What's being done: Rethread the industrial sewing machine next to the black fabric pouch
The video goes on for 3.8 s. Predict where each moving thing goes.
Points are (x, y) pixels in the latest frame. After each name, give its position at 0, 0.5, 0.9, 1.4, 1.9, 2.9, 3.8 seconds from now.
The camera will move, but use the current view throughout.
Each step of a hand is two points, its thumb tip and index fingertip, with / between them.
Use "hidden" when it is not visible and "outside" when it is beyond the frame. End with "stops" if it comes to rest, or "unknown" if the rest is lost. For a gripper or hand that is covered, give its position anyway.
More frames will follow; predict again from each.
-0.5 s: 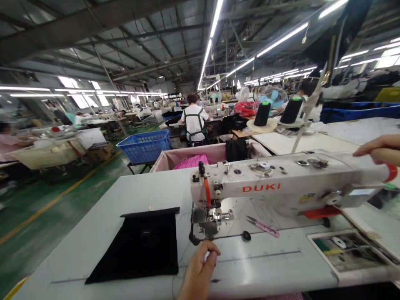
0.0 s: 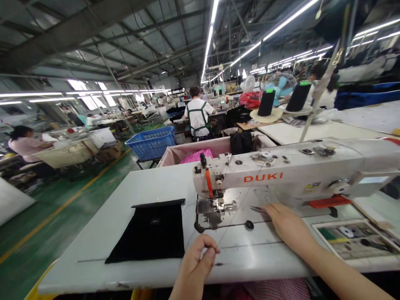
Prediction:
pink thread snips: (262, 212) (272, 161) (263, 271) (280, 250) (293, 234) (268, 234) (255, 252)
bobbin with black thread: (249, 225) (249, 225) (249, 225) (249, 225) (265, 232) (232, 247) (219, 258)
metal bobbin case: hidden (207, 275) (212, 247) (235, 235) (250, 227) (231, 247) (218, 258)
left hand: (214, 248)/(215, 257) (217, 275)/(221, 281) (213, 230)/(213, 234) (222, 227)/(223, 232) (257, 232)/(256, 225) (235, 246)/(231, 240) (219, 260)/(217, 250)
right hand: (273, 214)/(263, 210) (281, 166)/(279, 158) (246, 257)/(234, 258) unknown

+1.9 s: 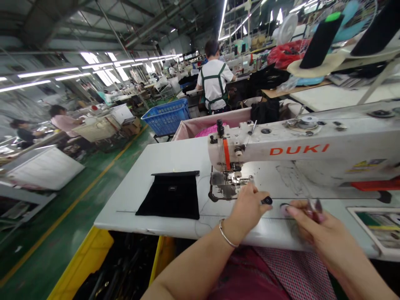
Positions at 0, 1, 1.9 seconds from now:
pink thread snips: (316, 212) (286, 209) (269, 223)
bobbin with black thread: (285, 208) (248, 217) (233, 225)
metal bobbin case: (267, 201) (246, 217) (232, 225)
left hand: (275, 206)/(274, 200) (252, 217)/(247, 210) (234, 227)/(232, 218)
right hand: (297, 211)/(294, 211) (263, 211)/(269, 216) (241, 224)/(239, 226)

